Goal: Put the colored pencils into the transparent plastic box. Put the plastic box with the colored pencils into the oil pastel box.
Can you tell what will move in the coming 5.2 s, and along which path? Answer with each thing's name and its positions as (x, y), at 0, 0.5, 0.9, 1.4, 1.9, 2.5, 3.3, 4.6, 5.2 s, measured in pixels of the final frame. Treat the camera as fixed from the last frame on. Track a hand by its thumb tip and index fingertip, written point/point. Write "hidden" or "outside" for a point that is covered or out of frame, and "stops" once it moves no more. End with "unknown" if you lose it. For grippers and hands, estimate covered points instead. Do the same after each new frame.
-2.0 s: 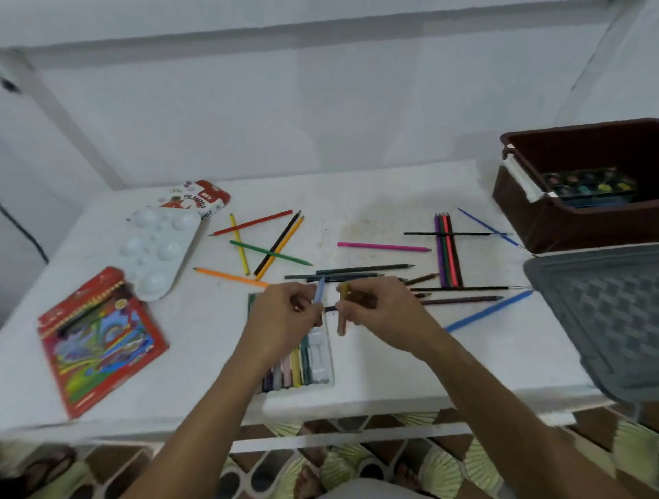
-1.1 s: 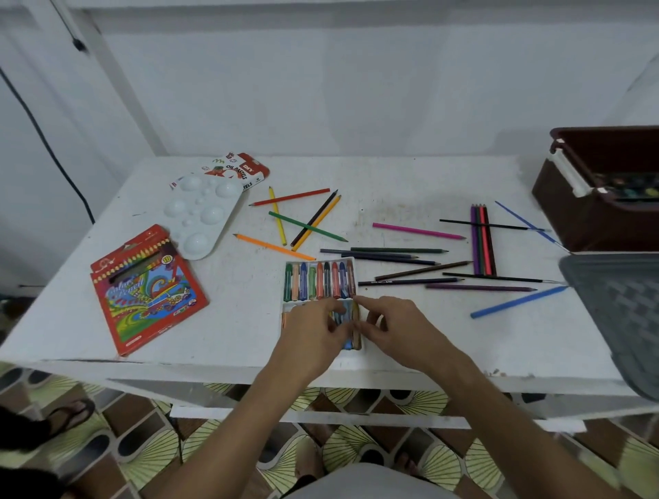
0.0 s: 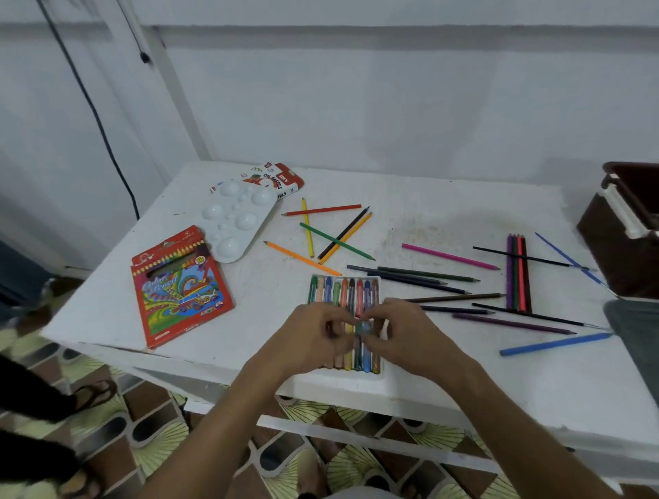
light blue oil pastel: (367, 351) (367, 351) (367, 351) (367, 351) (367, 351) (367, 351) (374, 334) hidden hidden
ochre oil pastel: (376, 354) (376, 354) (376, 354) (376, 354) (376, 354) (376, 354) (382, 337) hidden hidden
plastic tray of oil pastels: (345, 322) (345, 322) (345, 322) (345, 322) (345, 322) (345, 322) (362, 298) (425, 304) (425, 294)
red and white oil pastel box: (268, 182) (268, 182) (268, 182) (267, 178) (270, 184) (264, 159) (315, 204) (495, 284) (538, 290)
white paint palette: (234, 219) (234, 219) (234, 219) (232, 219) (235, 225) (226, 213) hidden (249, 235) (249, 235)
left hand: (358, 336)/(361, 320) (302, 301)/(301, 292) (238, 183)/(229, 175) (233, 174)/(226, 190) (260, 181)/(236, 191) (240, 153)/(229, 150) (285, 209)/(286, 208) (433, 256)/(450, 243) (454, 317)/(410, 254)
right hand: (357, 331)/(355, 322) (350, 308)/(345, 299) (291, 200)/(294, 196) (284, 194)/(284, 186) (329, 254)/(336, 238) (335, 280)/(352, 278) (385, 251)/(386, 255) (466, 300)/(501, 221) (519, 335)/(513, 235)

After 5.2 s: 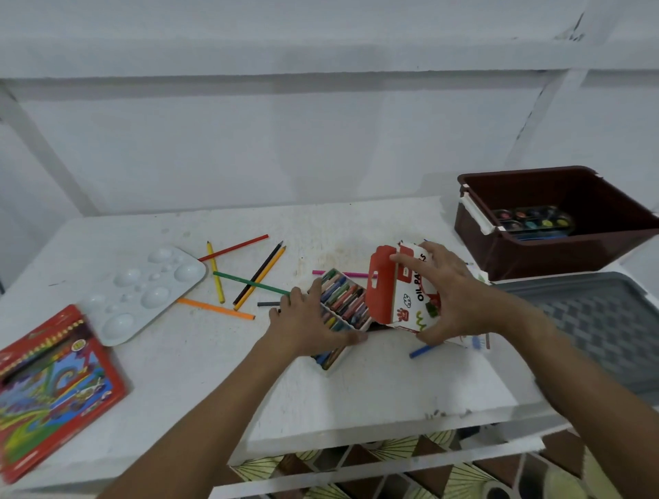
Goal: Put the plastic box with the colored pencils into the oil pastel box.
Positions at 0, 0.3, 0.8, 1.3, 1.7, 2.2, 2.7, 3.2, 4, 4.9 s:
plastic tray of oil pastels: (335, 317) (335, 314) (285, 318) (262, 373) (263, 384) (266, 383) (271, 379) (279, 375) (276, 358) hidden
red and white oil pastel box: (424, 293) (435, 310) (406, 323) (364, 349) (360, 360) (361, 361) (356, 360) (348, 359) (342, 349) (326, 348)
left hand: (363, 334)/(319, 280) (355, 342)/(321, 272) (293, 359)/(279, 266) (270, 431)/(268, 325) (266, 446)/(274, 334) (287, 426)/(291, 322) (301, 415)/(297, 320) (304, 419)/(286, 311) (286, 404)/(278, 352) (274, 361)/(266, 341)
right hand: (416, 338)/(393, 250) (429, 354)/(417, 262) (394, 359)/(370, 278) (350, 388)/(319, 304) (345, 406)/(309, 321) (341, 413)/(312, 322) (333, 411)/(309, 326) (329, 419)/(308, 320) (353, 394)/(356, 304) (321, 390)/(296, 305)

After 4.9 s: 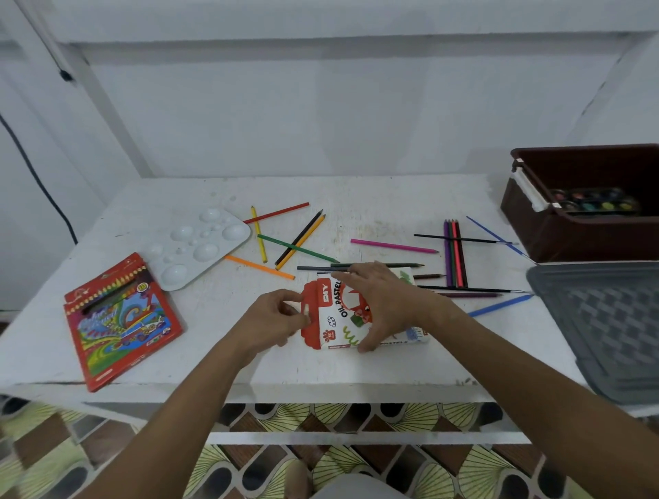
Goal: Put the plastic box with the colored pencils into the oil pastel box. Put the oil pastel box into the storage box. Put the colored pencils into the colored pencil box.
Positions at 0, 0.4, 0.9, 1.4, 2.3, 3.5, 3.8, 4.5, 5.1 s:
red and white oil pastel box: (362, 310) (342, 280) (400, 192) (647, 143) (617, 204) hidden hidden hidden (578, 195)
red colored pencil box: (122, 320) (122, 320) (122, 320) (122, 320) (122, 320) (122, 320) (127, 317) (233, 278) (356, 263)
left hand: (313, 317)/(305, 299) (320, 267)/(321, 262) (361, 186)/(367, 186) (589, 140)/(584, 137) (587, 216)/(559, 200) (206, 277)/(200, 273) (105, 324)/(77, 327) (166, 272)/(160, 276) (316, 263)/(318, 265)
right hand: (355, 347)/(336, 268) (335, 320)/(331, 238) (427, 247)/(454, 193) outside (636, 223)/(632, 187) (253, 262)/(247, 253) (156, 313)/(163, 296) (270, 256)/(260, 245) (365, 305)/(363, 224)

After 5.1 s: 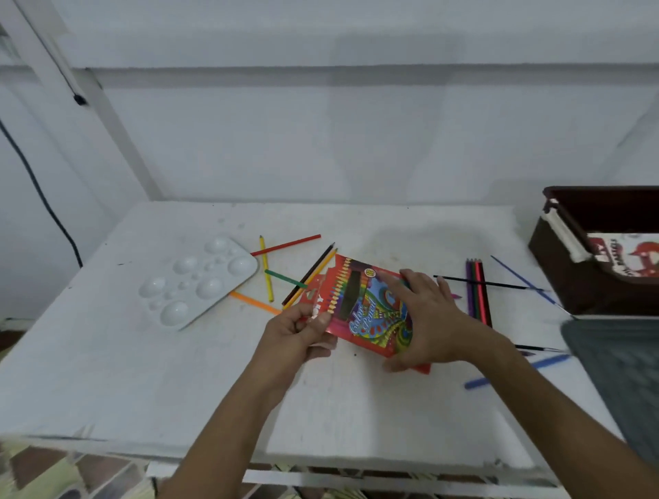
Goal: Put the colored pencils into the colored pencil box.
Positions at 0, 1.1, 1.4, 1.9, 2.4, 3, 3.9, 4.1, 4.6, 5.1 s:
white paint palette: (196, 281) (196, 281) (196, 281) (196, 281) (196, 281) (196, 281) (196, 281) (196, 281) (196, 281) (205, 271)
red colored pencil box: (371, 312) (423, 330) (411, 327) (340, 364) (317, 407) (324, 386) (303, 402) (307, 400) (310, 395) (297, 384)
black and amber pencil pair: (310, 276) (331, 256) (332, 206) (224, 331) (252, 371) (272, 354) (278, 347) (278, 347) hidden hidden
left hand: (328, 316)/(330, 315) (330, 257)/(328, 249) (336, 204)/(336, 199) (210, 316)/(215, 321) (254, 369)/(251, 379) (264, 359)/(271, 342) (273, 352)/(272, 347) (270, 351)/(274, 344) (278, 347)/(274, 344) (209, 315)/(204, 284)
right hand: (381, 365)/(380, 270) (448, 379)/(422, 295) (436, 374)/(414, 289) (377, 411)/(347, 315) (356, 449)/(318, 356) (361, 428)/(330, 340) (337, 453)/(324, 356) (338, 449)/(327, 353) (340, 441)/(328, 347) (330, 429)/(318, 342)

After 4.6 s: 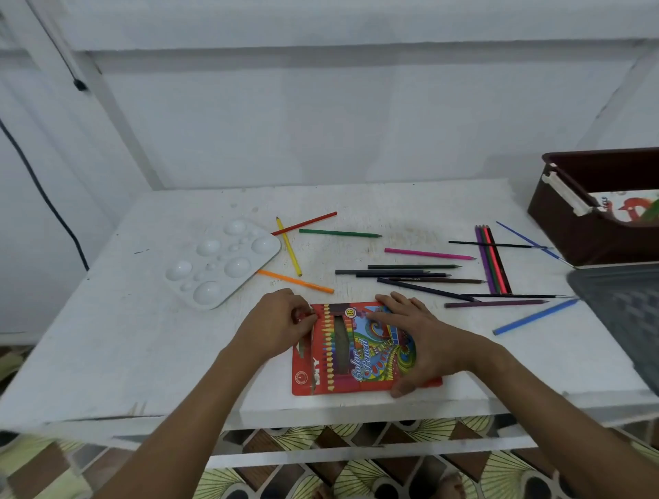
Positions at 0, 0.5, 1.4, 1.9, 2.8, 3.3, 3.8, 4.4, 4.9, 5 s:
white paint palette: (221, 262) (226, 255) (162, 286) stops
red colored pencil box: (364, 348) (352, 339) (351, 332) (356, 332) stops
orange pencil: (295, 281) (295, 281) (289, 279) (304, 229) (259, 324) (294, 336) (305, 330) (316, 316) (324, 310) (335, 309)
red pencil: (305, 223) (305, 223) (305, 223) (303, 224) (269, 315) (332, 347) (297, 322) (313, 313) (323, 306) (334, 305)
left hand: (317, 315)/(311, 314) (244, 292)/(230, 265) (253, 281)/(252, 256) (270, 233)/(272, 230) (216, 327)/(227, 320) (259, 330)/(270, 324) (276, 334)/(287, 324) (295, 318)/(295, 314) (297, 309)/(295, 301) (306, 308)/(309, 300)
right hand: (391, 389)/(366, 310) (381, 380)/(358, 305) (379, 372)/(357, 300) (383, 373)/(361, 299) (384, 372)/(362, 295) (385, 373)/(362, 297) (386, 371)/(363, 299) (366, 336)/(361, 297) (373, 332)/(374, 293) (372, 333)/(374, 294)

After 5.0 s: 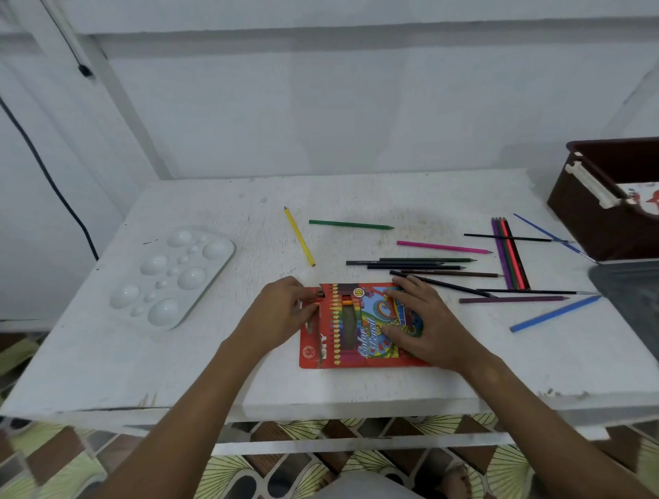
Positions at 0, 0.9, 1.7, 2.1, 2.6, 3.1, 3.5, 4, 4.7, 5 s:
yellow pencil: (300, 237) (301, 236) (351, 220) (314, 250) (288, 271) (283, 285) (296, 293) (301, 301) (314, 311) (323, 309)
green pencil: (351, 224) (351, 224) (360, 223) (317, 244) (278, 280) (278, 291) (292, 302) (307, 308) (314, 324) (327, 315)
left hand: (316, 301)/(319, 293) (289, 237)/(295, 223) (339, 217)/(340, 218) (318, 250)/(309, 246) (280, 283)/(274, 284) (284, 289)/(275, 291) (299, 299)/(294, 302) (312, 292)/(293, 310) (310, 306)/(316, 293) (319, 309)/(315, 298)

